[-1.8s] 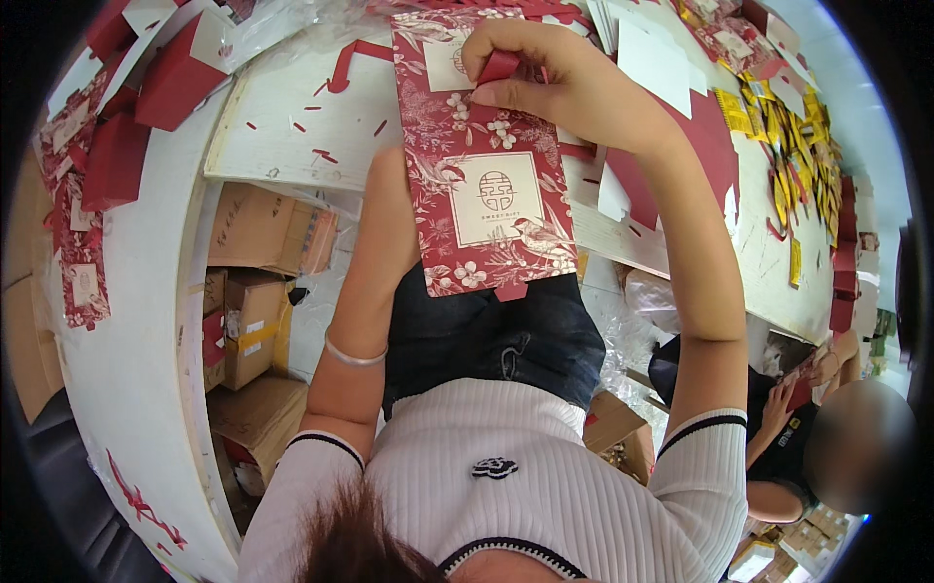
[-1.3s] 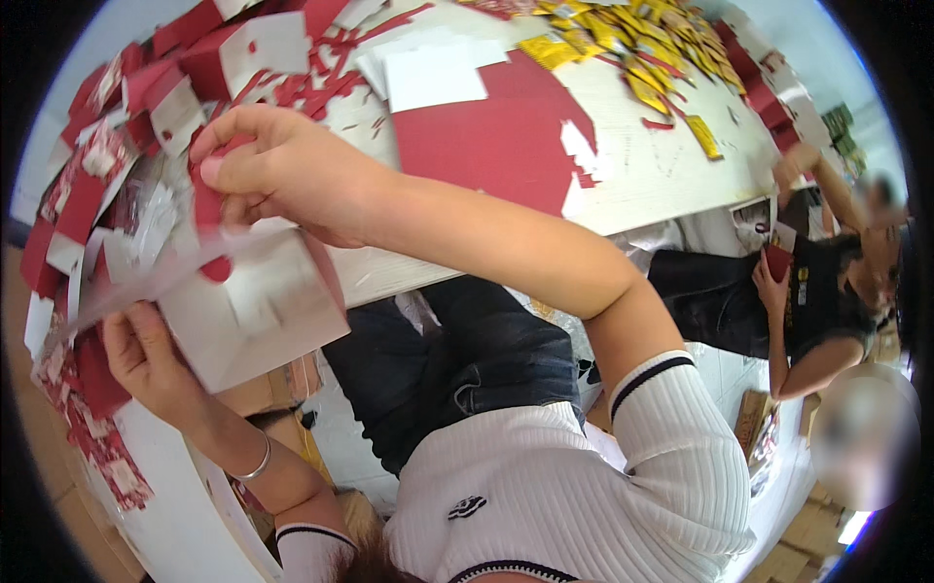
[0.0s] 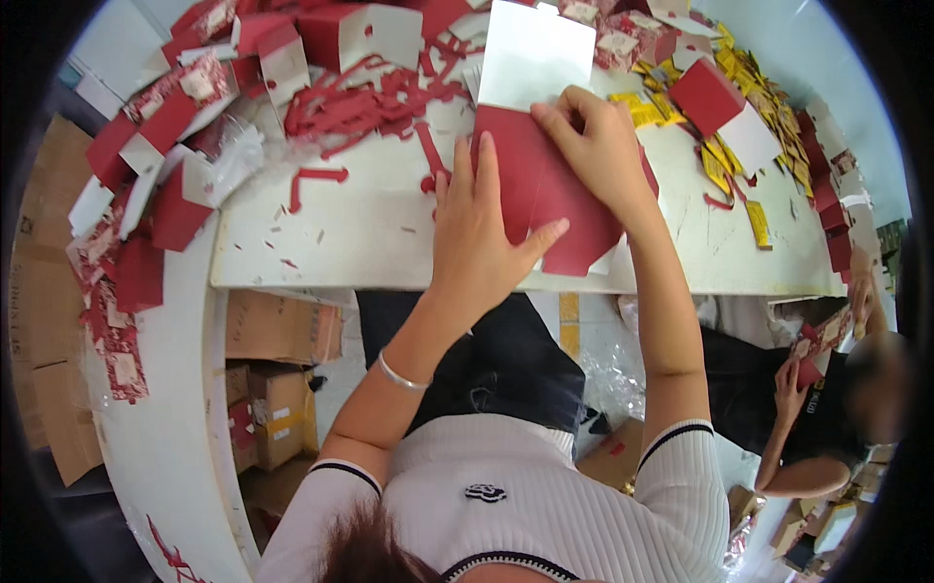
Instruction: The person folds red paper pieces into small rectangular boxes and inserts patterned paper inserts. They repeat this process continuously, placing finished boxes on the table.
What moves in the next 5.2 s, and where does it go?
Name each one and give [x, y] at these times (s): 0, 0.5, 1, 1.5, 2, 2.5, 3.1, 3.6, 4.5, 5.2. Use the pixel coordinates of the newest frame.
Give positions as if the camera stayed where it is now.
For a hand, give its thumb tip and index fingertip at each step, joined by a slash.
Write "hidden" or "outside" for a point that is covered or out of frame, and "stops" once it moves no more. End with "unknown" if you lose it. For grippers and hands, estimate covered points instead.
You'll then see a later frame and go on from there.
red floral gift box: [552, 160] [515, 134] [536, 125] [416, 101] [353, 117] [378, 99] [383, 101] [373, 100] [363, 127] [351, 209]
left hand: [552, 225]/[481, 137] [462, 131]/[462, 107] [354, 96]/[364, 63] [364, 139]/[320, 60] [330, 147]/[307, 86] [335, 150]/[345, 105] [373, 130]/[350, 72] [378, 150]/[352, 130] [251, 196]/[313, 170] [350, 246]/[353, 224]
right hand: [535, 111]/[562, 130] [646, 90]/[621, 19] [547, 201]/[579, 71] [466, 133]/[479, 50] [446, 125]/[415, 66] [455, 105]/[436, 78] [445, 108]/[424, 59] [426, 95]/[433, 41] [413, 195]/[408, 104] [383, 202]/[358, 166]

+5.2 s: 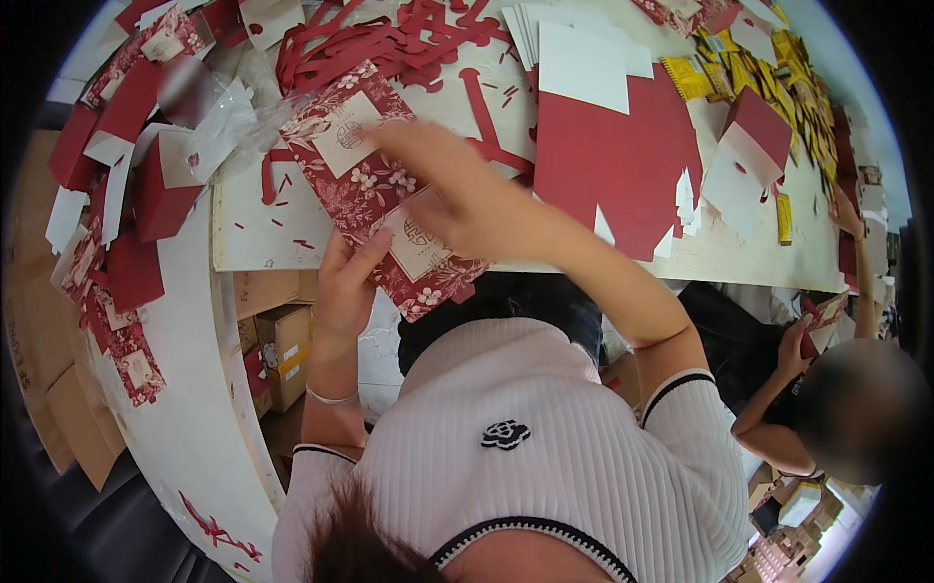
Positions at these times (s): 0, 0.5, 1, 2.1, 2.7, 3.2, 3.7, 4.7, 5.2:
red floral gift box: [379, 189] [389, 194] [389, 194] [389, 194] [390, 197] [391, 197] [397, 186] [415, 192] [416, 194]
red paper handle strip: [506, 157] [492, 118] [440, 170] [423, 161] [395, 166] [401, 163] [406, 158] [415, 155] [389, 168]
left hand: [378, 228]/[376, 195] [291, 233]/[324, 252] [398, 170]/[425, 157] [331, 240]/[353, 256] [394, 217]/[393, 190] [386, 210]/[389, 189] [345, 201]/[370, 174] [375, 205]/[395, 191] [385, 201]/[410, 194]
right hand: [421, 186]/[389, 145] [481, 106]/[482, 99] [461, 163]/[434, 161] [434, 162]/[421, 160] [417, 164]/[389, 168] [408, 161]/[394, 158] [405, 163]/[396, 155] [419, 153]/[415, 148] [398, 163]/[385, 157]

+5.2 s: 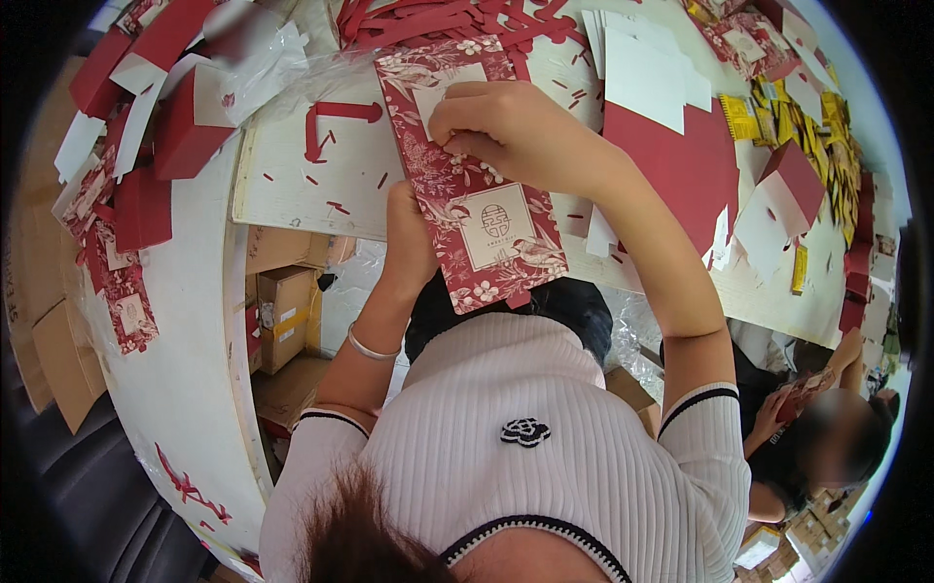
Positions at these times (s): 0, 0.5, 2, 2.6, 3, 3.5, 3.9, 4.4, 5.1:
red floral gift box: [664, 157] [664, 157] [683, 181] [635, 137] [734, 154] [775, 129] [747, 135] [741, 143] [768, 164]
red paper handle strip: [450, 146] [464, 120] hidden hidden hidden hidden hidden hidden hidden
left hand: [433, 179]/[461, 176] [397, 187]/[374, 167] [631, 224]/[637, 136] [602, 115]/[592, 72] [569, 61]/outside [699, 111]/outside [659, 94]/outside [603, 61]/outside [676, 115]/[703, 28]
right hand: [459, 142]/[448, 133] [449, 142]/[420, 119] [650, 99]/[663, 119] [757, 77]/[780, 35] [705, 209]/[764, 105] [755, 141]/[813, 68] [742, 142]/[804, 84] [750, 145]/[783, 88] [738, 161]/[815, 103]

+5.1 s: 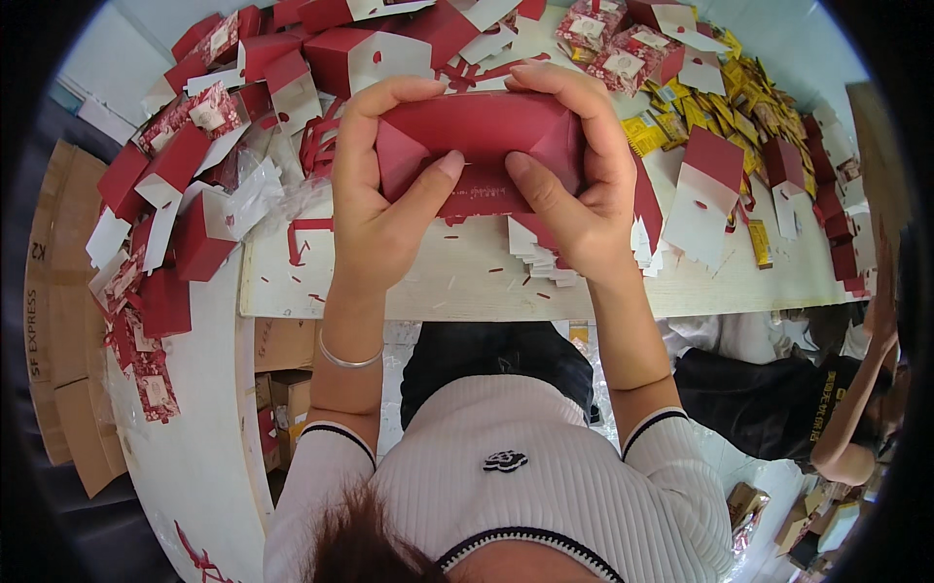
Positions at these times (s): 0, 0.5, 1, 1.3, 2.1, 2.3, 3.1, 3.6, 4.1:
red floral gift box: [479, 153] [472, 151] [470, 145] [469, 152] [461, 158] [458, 148] [457, 150] [458, 170] [566, 323]
left hand: [453, 160]/[437, 100] [450, 165]/[453, 109] [438, 196]/[456, 101] [442, 203]/[442, 104] [436, 206]/[454, 128] [435, 199]/[452, 123] [436, 194]/[370, 91] [341, 198]/[307, 138] [545, 293]/[547, 241]
right hand: [519, 163]/[524, 84] [522, 149]/[488, 93] [514, 158]/[534, 88] [502, 167]/[535, 103] [499, 171]/[518, 123] [508, 159]/[530, 135] [610, 148]/[605, 119] [674, 229]/[649, 217] [660, 270]/[616, 259]

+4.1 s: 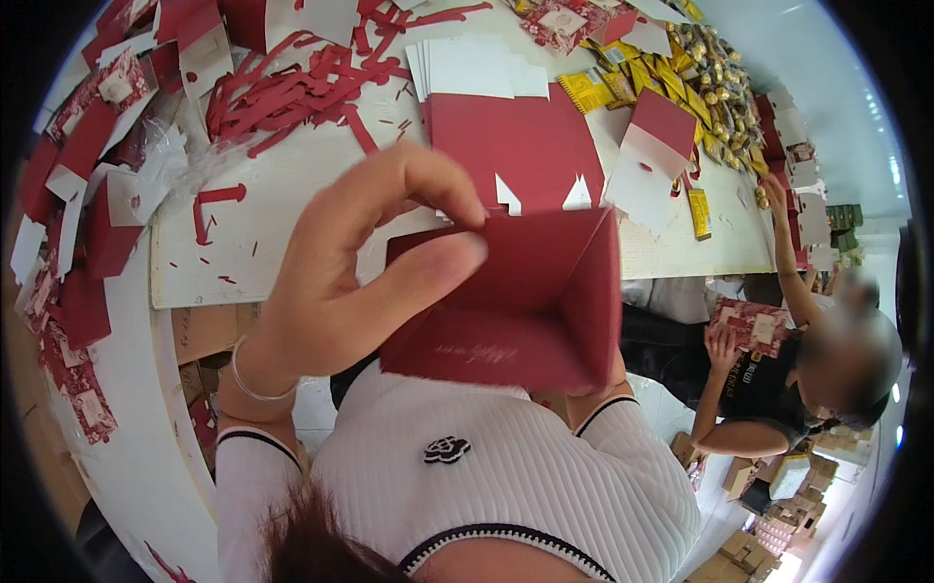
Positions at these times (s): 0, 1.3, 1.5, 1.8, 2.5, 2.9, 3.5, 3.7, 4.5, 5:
red floral gift box: [504, 299] [391, 137] [366, 125] [360, 75] [243, 177] [237, 221] [296, 216] [325, 205] stops
red paper handle strip: [360, 131] [360, 131] [360, 131] [360, 131] hidden hidden [413, 125] [423, 116] [356, 217] [363, 208]
left hand: [487, 284]/[484, 209] [269, 195]/[264, 139] [272, 198]/[251, 144] [244, 176]/[127, 153] [269, 214]/[269, 167] [271, 276]/[244, 224] [295, 208]/[282, 176] [270, 203]/[255, 189] [333, 205]/[324, 165] [355, 204]/[331, 146]
right hand: [611, 237]/[562, 224] [587, 131]/[543, 106] [646, 114]/[559, 59] [516, 135]/[498, 103] [359, 304]/[341, 260] [346, 288]/[337, 238] [420, 100]/[416, 103] [465, 100]/[445, 103] [390, 218]/[385, 206] [383, 217]/[390, 204]

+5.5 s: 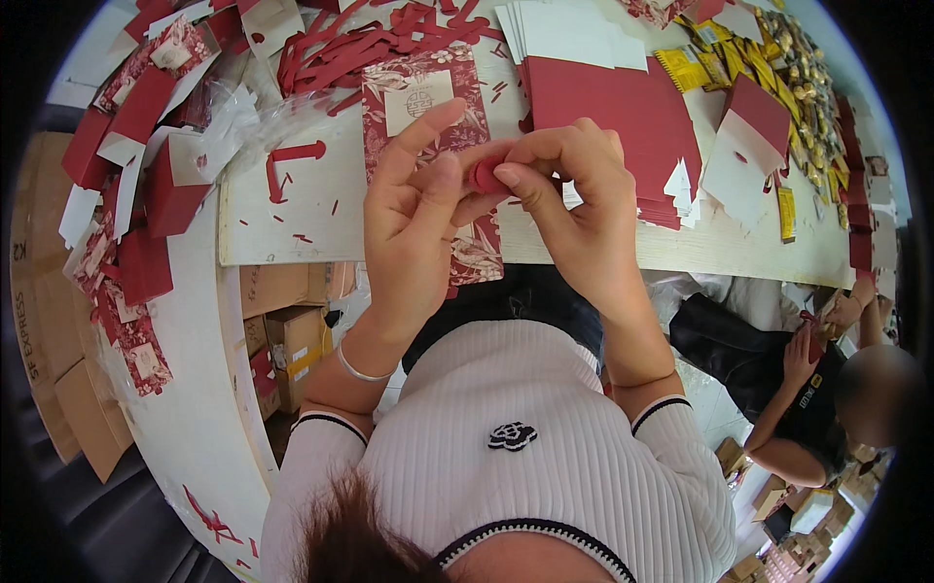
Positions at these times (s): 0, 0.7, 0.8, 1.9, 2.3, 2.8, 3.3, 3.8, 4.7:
red floral gift box: [429, 153] [429, 153] [429, 153] [439, 172] [448, 170] [439, 167] [314, 155] hidden hidden
red paper handle strip: [486, 175] [464, 189] [460, 187] [445, 141] [459, 140] [451, 125] hidden hidden hidden
left hand: [467, 165]/[454, 107] [451, 197]/[391, 132] [441, 191]/[387, 130] [416, 171]/[431, 161] [421, 163]/[447, 148] [391, 175]/[377, 150] [240, 127]/[253, 102] [472, 126]/[469, 91] [599, 155]/[514, 24]
right hand: [505, 175]/[512, 164] [465, 201]/[471, 176] [464, 191]/[470, 169] [450, 149]/[448, 139] [471, 130]/[476, 117] [452, 114]/[436, 102] [484, 64]/[444, 23] [725, 71]/[700, 57] outside

